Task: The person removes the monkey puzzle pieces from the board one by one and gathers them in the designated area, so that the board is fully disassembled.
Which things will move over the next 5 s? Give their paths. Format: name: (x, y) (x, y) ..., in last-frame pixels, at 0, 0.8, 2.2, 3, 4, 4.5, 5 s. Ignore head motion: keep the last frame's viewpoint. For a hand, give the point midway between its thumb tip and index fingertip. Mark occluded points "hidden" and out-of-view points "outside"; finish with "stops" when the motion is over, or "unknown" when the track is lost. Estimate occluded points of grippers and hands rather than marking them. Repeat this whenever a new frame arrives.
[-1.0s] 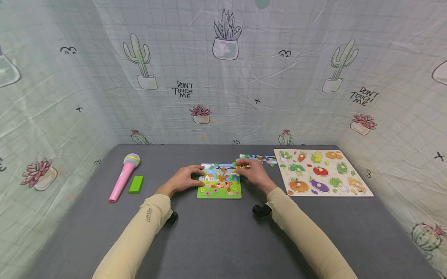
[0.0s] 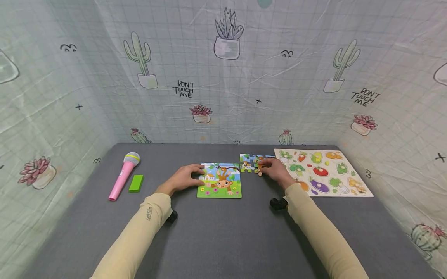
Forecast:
right hand: (259, 167) (258, 169) (256, 168) (235, 177) (224, 184) stops

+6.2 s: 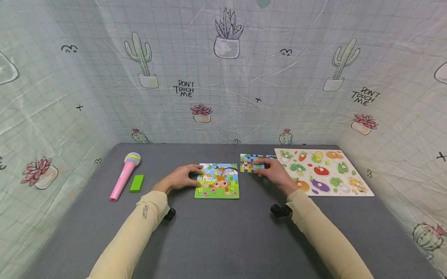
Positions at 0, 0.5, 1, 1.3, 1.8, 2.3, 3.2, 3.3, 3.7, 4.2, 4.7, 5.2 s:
blue-green jigsaw edge piece: (256, 166) (271, 165) (271, 167) (271, 167) (272, 168) stops
right hand: (253, 168) (269, 165) (272, 168) (272, 169) (273, 170) (273, 171) (222, 177) (216, 179) (206, 184) (205, 186) (202, 186) (199, 190)

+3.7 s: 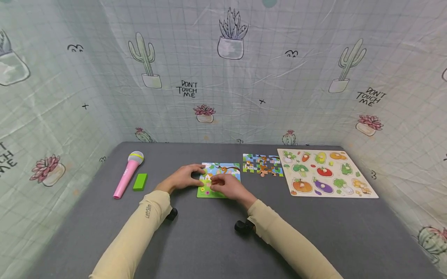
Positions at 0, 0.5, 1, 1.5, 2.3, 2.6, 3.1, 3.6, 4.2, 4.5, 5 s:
green jigsaw corner piece with flowers: (205, 191) (205, 191) (205, 191) (205, 191) (205, 191) (203, 190) (204, 191) (206, 187) (237, 178) (250, 172) (254, 176)
right hand: (208, 184) (208, 186) (205, 186) (202, 190) (202, 190) (202, 191) (201, 190) (205, 185) (237, 178) (250, 172) (254, 175)

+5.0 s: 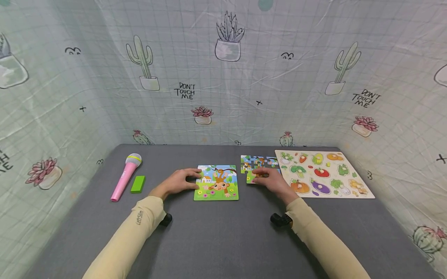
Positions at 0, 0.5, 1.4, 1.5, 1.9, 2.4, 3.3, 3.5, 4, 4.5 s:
right hand: (252, 176) (245, 180) (247, 181) (247, 181) (244, 177) (222, 179) (218, 184) (217, 187) (217, 192) (216, 193)

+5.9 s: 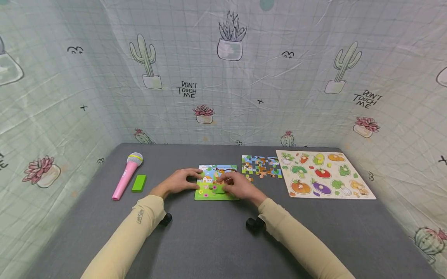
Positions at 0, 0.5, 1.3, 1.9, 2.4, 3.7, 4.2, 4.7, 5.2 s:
green jigsaw edge piece: (219, 188) (228, 184) (256, 179) (261, 182) stops
right hand: (218, 186) (228, 181) (255, 177) (262, 180) (261, 182) (261, 181) (259, 184) (260, 184) (252, 180)

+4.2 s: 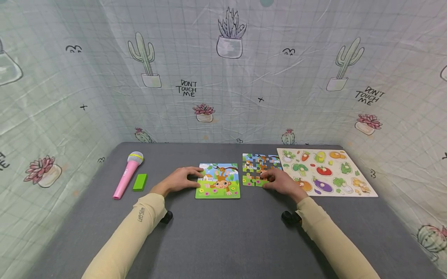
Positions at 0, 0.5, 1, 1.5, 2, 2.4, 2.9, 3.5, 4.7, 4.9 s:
green jigsaw corner piece: (233, 191) (233, 191) (233, 191) (233, 191) (233, 191) (233, 191) (233, 191) (232, 190) (283, 178) (280, 180)
right hand: (260, 182) (261, 182) (252, 179) (231, 185) (229, 189) (228, 191) (227, 193) (228, 191) (280, 177) (279, 179)

